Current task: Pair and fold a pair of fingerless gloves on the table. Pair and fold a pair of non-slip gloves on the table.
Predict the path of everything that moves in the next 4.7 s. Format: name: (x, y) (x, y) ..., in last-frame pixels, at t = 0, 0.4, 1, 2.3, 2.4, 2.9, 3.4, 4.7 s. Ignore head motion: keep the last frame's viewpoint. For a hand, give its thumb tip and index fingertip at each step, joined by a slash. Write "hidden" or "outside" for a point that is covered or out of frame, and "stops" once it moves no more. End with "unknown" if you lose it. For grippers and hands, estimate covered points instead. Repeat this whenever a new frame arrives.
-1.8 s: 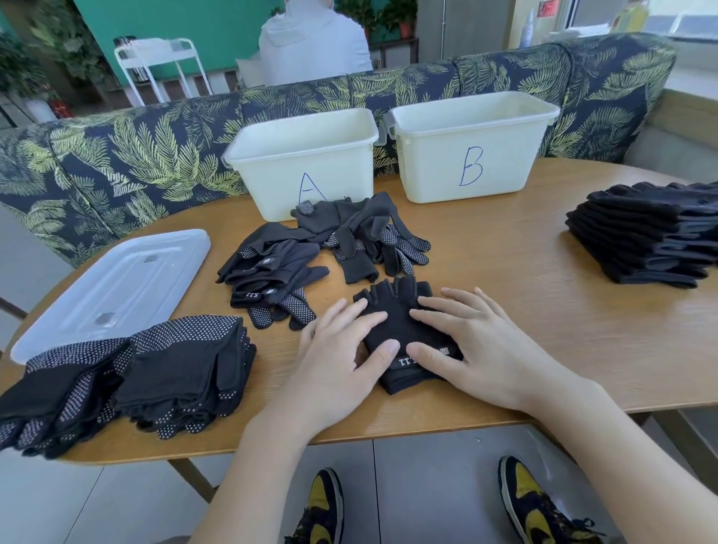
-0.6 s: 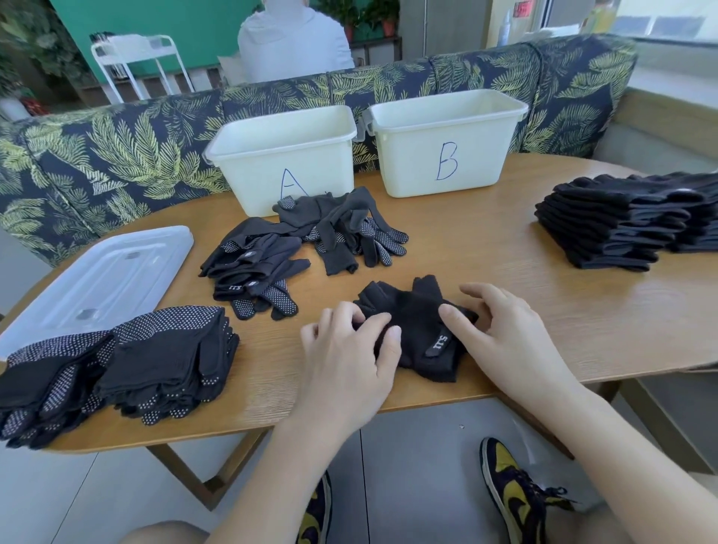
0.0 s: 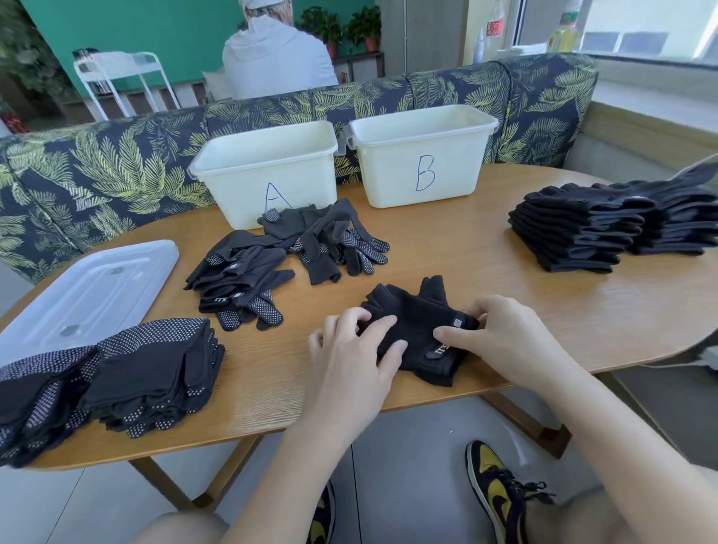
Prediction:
pair of black fingerless gloves: (417, 329) (417, 322) (416, 314) (600, 167) (617, 145) (588, 171) (565, 206) (575, 185)
left hand: (401, 340)/(393, 319) (421, 342)/(412, 318) (423, 303)/(419, 286) (627, 150)/(614, 103) (648, 129)/(635, 83) (616, 146)/(583, 126) (587, 188)/(558, 194) (324, 295)/(313, 274)
right hand: (436, 330)/(467, 334) (444, 318)/(470, 326) (430, 319)/(448, 318) (683, 144)/(692, 105) (705, 126)/(710, 93) (646, 143)/(643, 135) (623, 183)/(612, 185) (379, 279)/(381, 281)

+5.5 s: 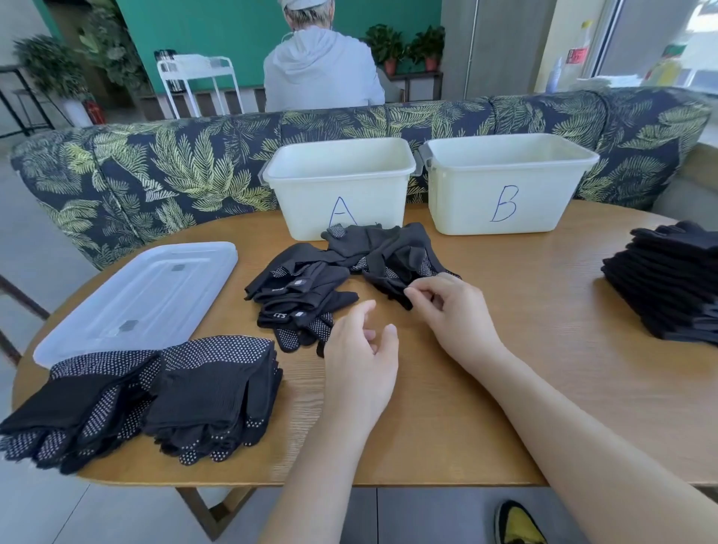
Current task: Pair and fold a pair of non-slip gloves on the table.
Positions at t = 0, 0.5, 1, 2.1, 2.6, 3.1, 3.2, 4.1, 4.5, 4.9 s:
black dotted non-slip glove: (393, 276) (396, 315) (398, 348) (453, 369) (457, 389) stops
left hand: (388, 322)/(374, 295) (375, 294)/(391, 289) (376, 351)/(387, 337) (423, 367)/(434, 327) (414, 376)/(397, 334) (422, 375)/(405, 332) (422, 371)/(409, 325) (420, 346)/(406, 313) (407, 314)/(396, 297) (406, 306)/(396, 291)
right hand: (412, 293)/(408, 301) (427, 338)/(426, 343) (417, 395)/(414, 394) (468, 342)/(482, 318) (492, 351)/(494, 335) (446, 402)/(441, 339) (445, 405)/(442, 337) (443, 312)/(449, 297) (418, 277)/(419, 253) (439, 249)/(435, 243)

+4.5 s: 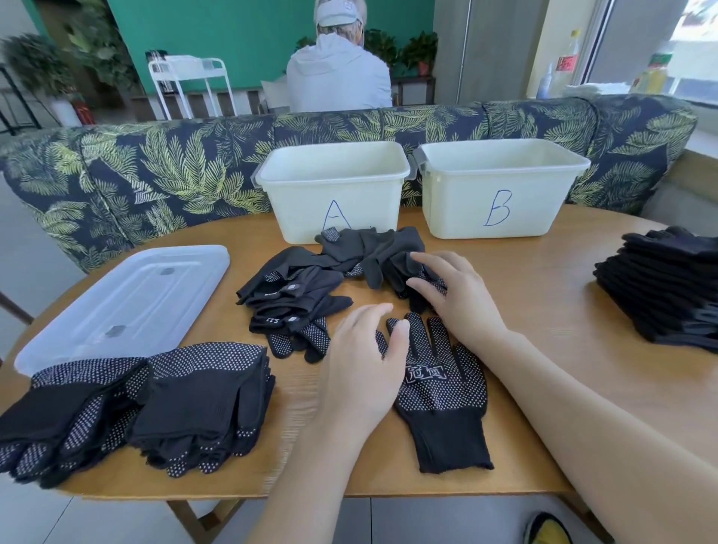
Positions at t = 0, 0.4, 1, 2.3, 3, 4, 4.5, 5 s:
black dotted non-slip glove: (398, 258) (398, 257) (443, 313) (500, 301) (506, 303) (473, 313) (474, 356) (475, 395)
left hand: (403, 319)/(391, 301) (401, 312)/(391, 296) (411, 324)/(404, 300) (441, 318)/(434, 280) (469, 277)/(472, 249) unknown
right hand: (413, 282)/(413, 258) (434, 254)/(430, 248) (490, 323)/(485, 325) (501, 254)/(505, 251) (509, 254)/(507, 250) (503, 286)/(452, 281) unknown

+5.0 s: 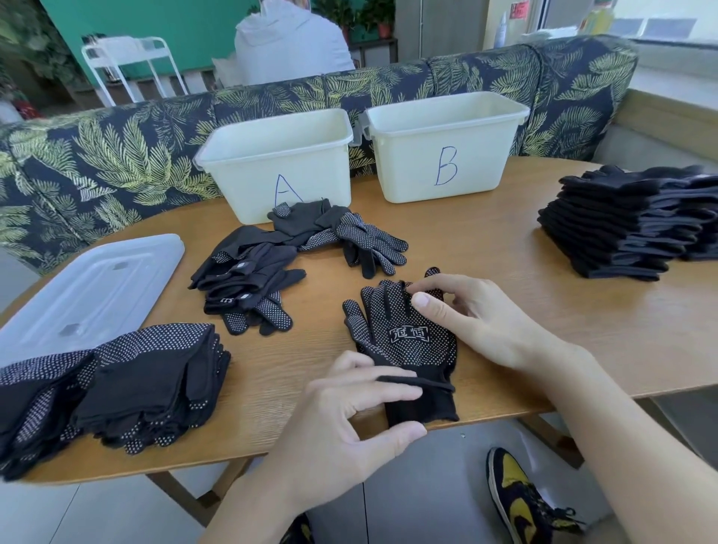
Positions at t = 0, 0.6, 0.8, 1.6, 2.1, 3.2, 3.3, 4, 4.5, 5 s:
black dotted non-slip glove: (408, 343) (410, 345) (411, 349) (411, 347) (401, 346) (409, 343) (409, 344) (399, 239) (400, 270) (415, 304)
left hand: (426, 429)/(429, 394) (426, 441)/(428, 404) (427, 454)/(433, 417) (379, 378)/(388, 372) (365, 328)/(367, 303) (367, 321)/(362, 295) (367, 319)/(362, 294) (406, 276)/(391, 226) (403, 247)/(395, 222) (410, 275)/(413, 235)
right hand: (416, 294)/(407, 297) (423, 289)/(413, 291) (422, 296)/(414, 304) (409, 314)/(409, 284) (391, 374)/(392, 307) (388, 410)/(392, 400) (391, 390)/(398, 385) (423, 174)/(419, 191) (441, 271)/(450, 287) (440, 322)/(467, 313)

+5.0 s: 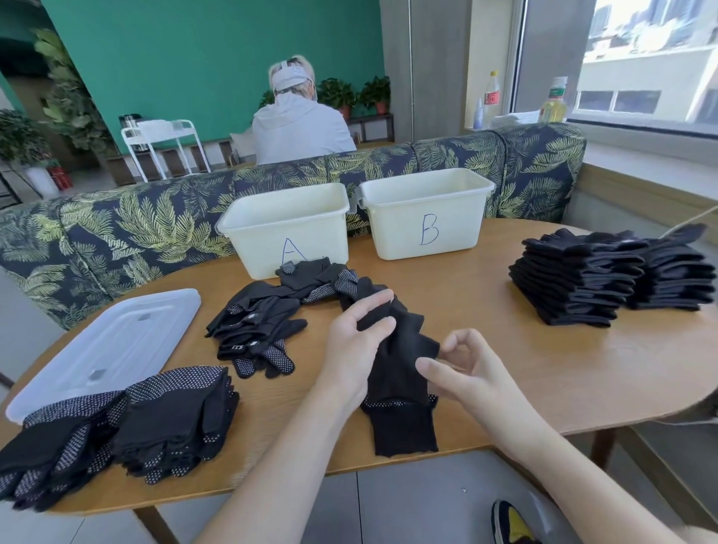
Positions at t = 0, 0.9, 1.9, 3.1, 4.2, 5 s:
black dotted non-slip glove: (396, 348) (401, 385) (393, 388) (389, 394) (399, 391) (398, 394)
left hand: (393, 324)/(394, 291) (396, 373)/(399, 332) (379, 377)/(377, 335) (364, 371)/(365, 351) (402, 417)/(391, 367) (401, 419)/(387, 367)
right hand: (414, 362)/(438, 355) (416, 380)/(417, 342) (406, 450)/(403, 434) (400, 430)/(405, 431) (375, 342)/(375, 337) (375, 344)/(372, 343)

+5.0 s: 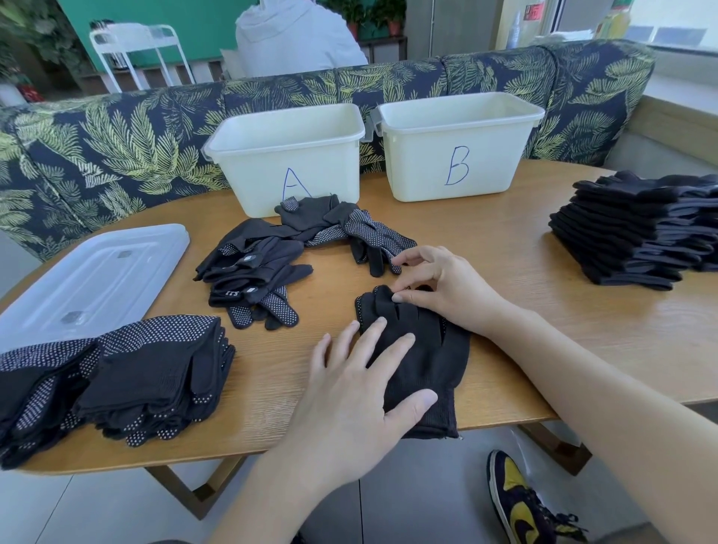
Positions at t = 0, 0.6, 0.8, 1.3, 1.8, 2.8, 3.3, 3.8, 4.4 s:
left hand: (430, 388)/(410, 325) (429, 385)/(410, 322) (430, 388)/(409, 319) (428, 391)/(404, 323) (420, 390)/(398, 356) (425, 425)/(414, 388) (430, 430)/(421, 390) (423, 445)/(418, 394) (401, 413)/(401, 402)
right hand: (393, 297)/(389, 296) (407, 282)/(411, 286) (400, 272)/(398, 274) (374, 282)/(379, 283) (356, 297)/(356, 288) (445, 316)/(450, 309) (451, 308)/(463, 314) (450, 315)/(458, 310) (438, 428)/(432, 404)

